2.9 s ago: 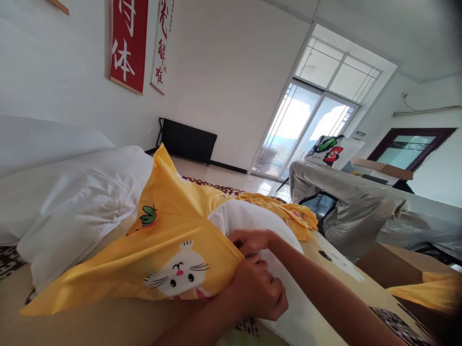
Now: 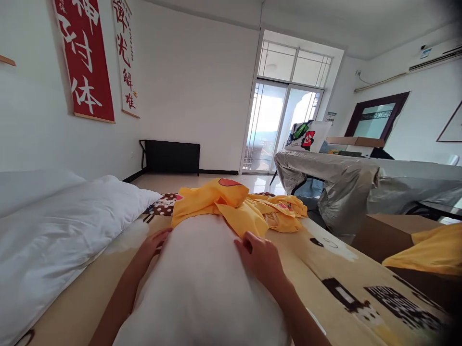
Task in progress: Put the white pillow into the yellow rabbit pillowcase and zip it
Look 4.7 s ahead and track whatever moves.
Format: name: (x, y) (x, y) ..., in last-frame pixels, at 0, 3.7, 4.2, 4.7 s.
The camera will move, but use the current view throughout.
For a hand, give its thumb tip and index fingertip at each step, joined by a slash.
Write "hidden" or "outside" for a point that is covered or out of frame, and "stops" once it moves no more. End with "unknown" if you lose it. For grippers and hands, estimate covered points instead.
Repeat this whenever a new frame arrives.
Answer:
white pillow: (202, 279) (219, 321) outside outside
yellow rabbit pillowcase: (215, 204) (202, 246) (203, 265) (207, 272)
right hand: (235, 243)/(240, 249) (260, 231)/(266, 245) (279, 279)/(291, 299) (290, 303)/(299, 323)

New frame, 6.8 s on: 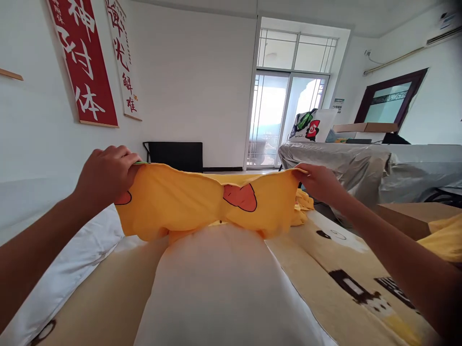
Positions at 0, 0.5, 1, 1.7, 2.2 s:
white pillow: (224, 284) (220, 252) (221, 252) (223, 266) (219, 266)
yellow rabbit pillowcase: (209, 200) (211, 213) (209, 211) (215, 213) (211, 215)
left hand: (141, 165)/(138, 166) (172, 195)/(174, 196) (159, 225)/(161, 234) (142, 211)/(142, 214) (161, 243)/(161, 245)
right hand: (294, 175)/(293, 179) (251, 195)/(250, 194) (264, 219)/(262, 227) (283, 211)/(279, 214) (261, 235)/(265, 244)

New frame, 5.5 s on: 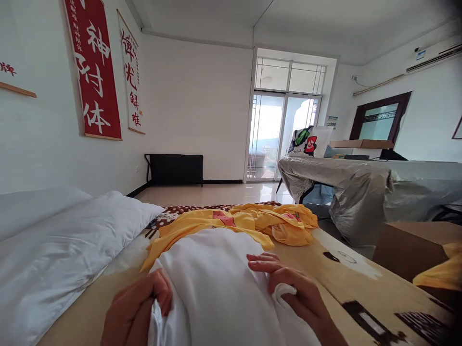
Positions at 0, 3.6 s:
white pillow: (217, 279) (208, 317)
yellow rabbit pillowcase: (206, 224) (182, 243)
right hand: (277, 289)/(267, 296) (200, 281)/(200, 279)

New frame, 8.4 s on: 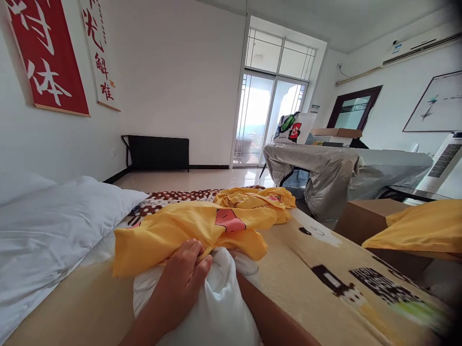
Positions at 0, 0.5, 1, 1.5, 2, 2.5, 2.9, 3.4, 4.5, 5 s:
white pillow: (217, 298) (214, 319) (205, 281) (204, 283) (233, 276) (230, 261) (248, 260) (268, 252) (274, 245) (294, 248)
yellow rabbit pillowcase: (191, 229) (191, 234) (182, 219) (184, 225) (189, 222) (205, 214) (213, 212) (232, 198) (239, 194) (256, 199)
left hand: (211, 261)/(204, 268) (210, 274)/(200, 267) (215, 235)/(204, 230) (206, 245)/(199, 242) (198, 240)/(195, 242) (207, 253)/(220, 240) (199, 242)/(204, 231) (228, 213)/(225, 211) (222, 209)/(228, 210) (260, 235)/(257, 243)

